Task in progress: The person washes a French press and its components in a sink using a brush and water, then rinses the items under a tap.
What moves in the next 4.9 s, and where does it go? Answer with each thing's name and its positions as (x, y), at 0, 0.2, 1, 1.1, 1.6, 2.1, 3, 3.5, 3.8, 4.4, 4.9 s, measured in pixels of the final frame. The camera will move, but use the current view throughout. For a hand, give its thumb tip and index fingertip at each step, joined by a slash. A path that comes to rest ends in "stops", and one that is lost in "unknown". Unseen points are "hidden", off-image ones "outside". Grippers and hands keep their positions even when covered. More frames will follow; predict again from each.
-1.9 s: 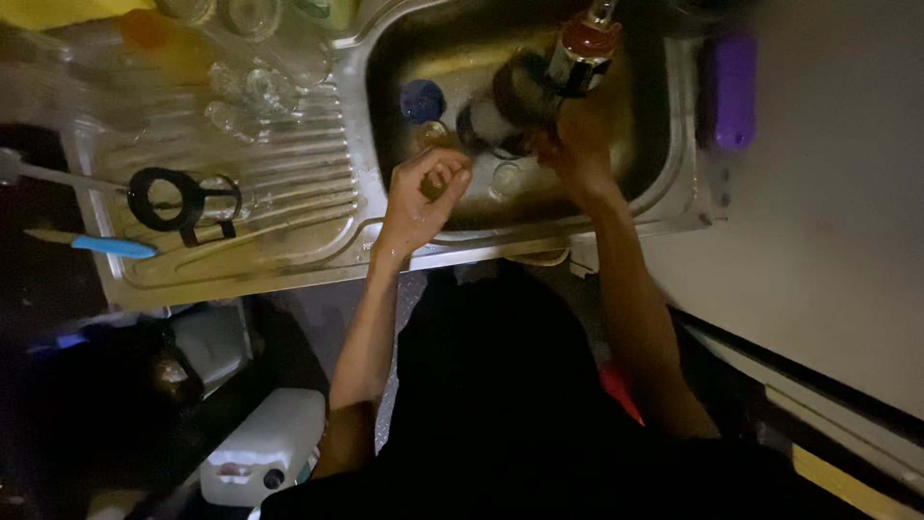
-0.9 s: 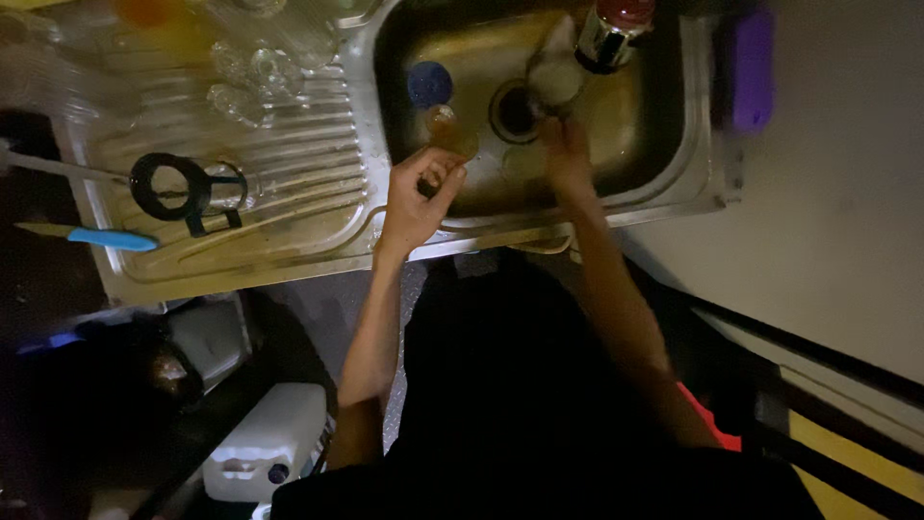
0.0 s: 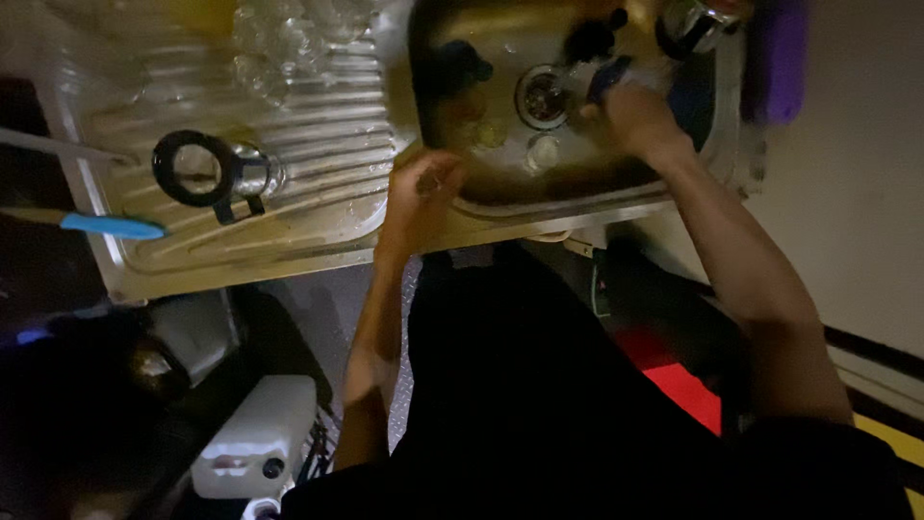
glass French press carafe with dark blue frame: (650, 90) (641, 91) (603, 63) (576, 84) (602, 60) (580, 76) (587, 67) (601, 67) (589, 80) (603, 116) (675, 115)
left hand: (459, 174)/(458, 161) (480, 178)/(480, 167) (549, 173)/(548, 166) (554, 172)/(552, 164) (554, 161)/(555, 152) (546, 159)/(547, 151) (542, 157)/(543, 151) (540, 156)/(540, 150) (536, 161)/(537, 154) (522, 173)/(523, 163) (509, 177)/(510, 167)
right hand: (586, 114)/(610, 119) (586, 135)/(592, 134) (614, 112)/(594, 112) (613, 117)/(591, 119) (596, 111)/(582, 121) (603, 113)/(582, 127) (590, 130)/(581, 124) (583, 140)/(579, 134) (599, 118)/(585, 123) (607, 107)/(599, 124) (588, 131)/(592, 123)

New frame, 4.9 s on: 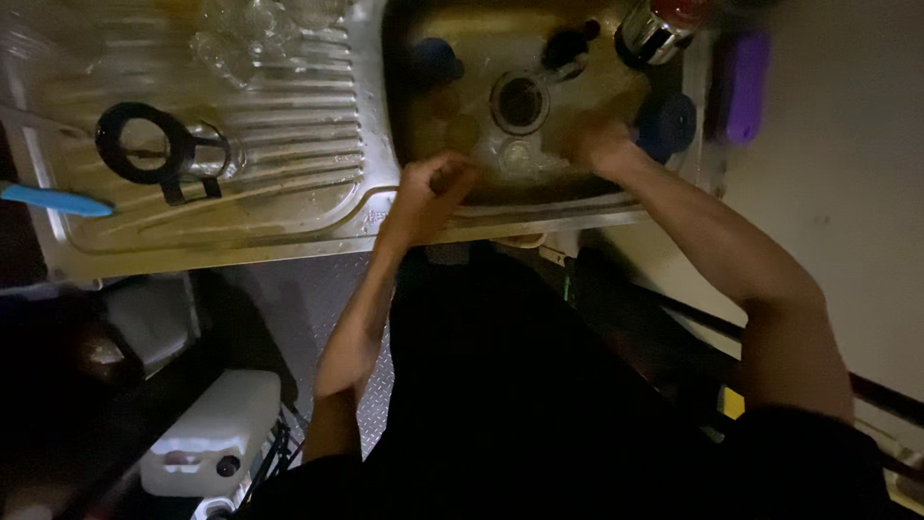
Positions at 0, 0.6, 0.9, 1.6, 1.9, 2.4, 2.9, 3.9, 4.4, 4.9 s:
glass French press carafe with dark blue frame: (644, 130) (575, 78) (589, 85) (600, 75) (616, 83) (543, 100) (577, 89) (587, 81) (548, 104) (542, 120)
left hand: (473, 177)/(475, 168) (542, 77)/(547, 61) (568, 39)/(566, 25) (565, 38)/(566, 49) (567, 67)/(576, 64) (531, 44)/(537, 49) (532, 66)/(538, 57) (503, 92)/(492, 78) (488, 96)/(484, 89) (478, 106)/(483, 109)
right hand: (561, 140)/(565, 132) (658, 63)/(640, 86) (665, 65)/(654, 81) (604, 123)/(603, 107) (625, 118)/(631, 106) (601, 98)/(586, 106) (630, 103)/(616, 104) (585, 117)/(569, 127) (565, 114)/(550, 135) (573, 126)/(562, 151)

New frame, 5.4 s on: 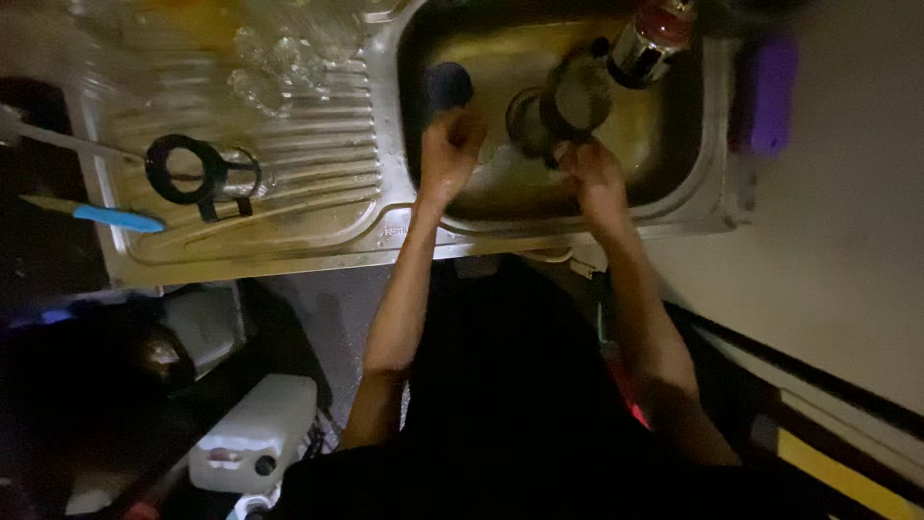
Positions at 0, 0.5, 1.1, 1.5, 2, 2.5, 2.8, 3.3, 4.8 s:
glass French press carafe with dark blue frame: (566, 107) (559, 132) (588, 87) (586, 91) (590, 85) (657, 156) (667, 154) (503, 147) (271, 154)
left hand: (477, 123)/(476, 117) (495, 142)/(496, 137) (508, 148)/(505, 149) (505, 155)/(505, 152) (510, 163)/(509, 162) (482, 148)/(490, 153) (498, 170)/(504, 163) (451, 170)/(456, 150) (408, 205)/(408, 201)
right hand: (575, 146)/(561, 154) (566, 159)/(556, 179) (579, 133)/(564, 141) (589, 128)/(573, 136) (580, 131)/(577, 137) (608, 173)/(611, 170) (582, 184)/(599, 181) (611, 113)/(580, 167) (453, 97)/(463, 74)

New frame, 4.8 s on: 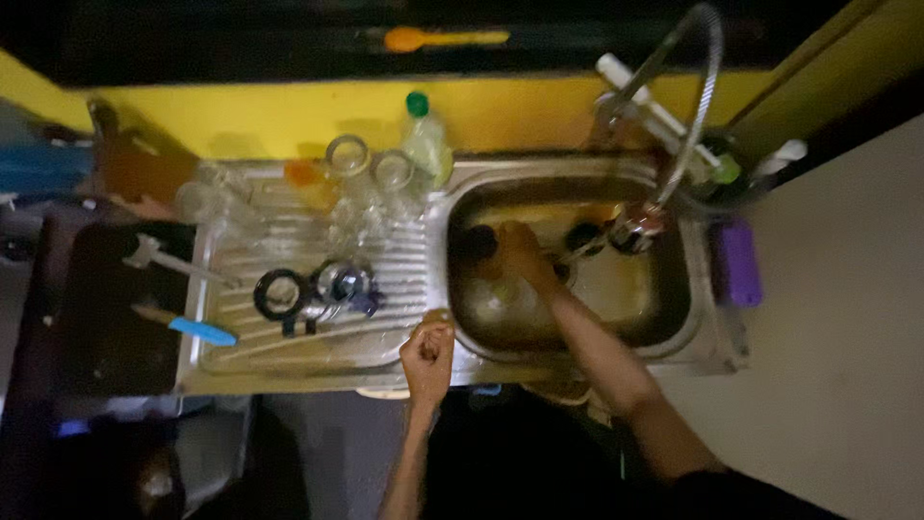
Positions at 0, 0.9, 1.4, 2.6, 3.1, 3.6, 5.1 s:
French press plunger with dark blue lid: (478, 241) (589, 293) (538, 264) (544, 259) (524, 265) (516, 274) (520, 289)
white long-handled brush with yellowish head: (653, 127) (653, 127) (653, 127) (684, 227) (637, 297) (610, 309) (601, 292)
left hand: (449, 330)/(449, 328) (592, 273)/(580, 264) (571, 263)/(579, 252) (584, 256)/(588, 234) (577, 258)/(576, 253) (564, 268)/(567, 257) (560, 291)/(569, 287)
right hand: (487, 250)/(495, 234) (600, 295)/(598, 289) (658, 173)/(655, 158) (691, 238)/(692, 224) (642, 321)/(629, 287) (638, 338)/(632, 320) (637, 330)/(626, 315)

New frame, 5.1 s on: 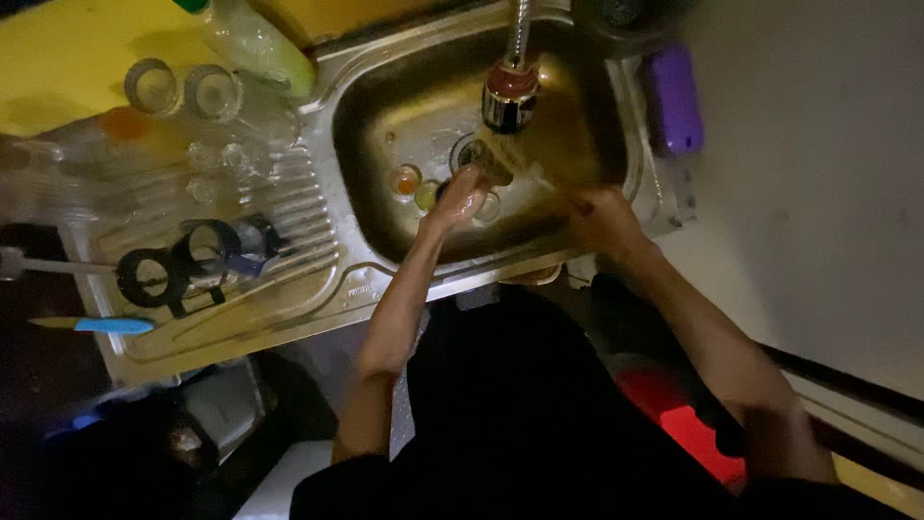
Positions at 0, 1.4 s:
French press plunger with dark blue lid: (450, 189) (440, 162)
left hand: (489, 182)/(500, 175) (487, 155)/(494, 150)

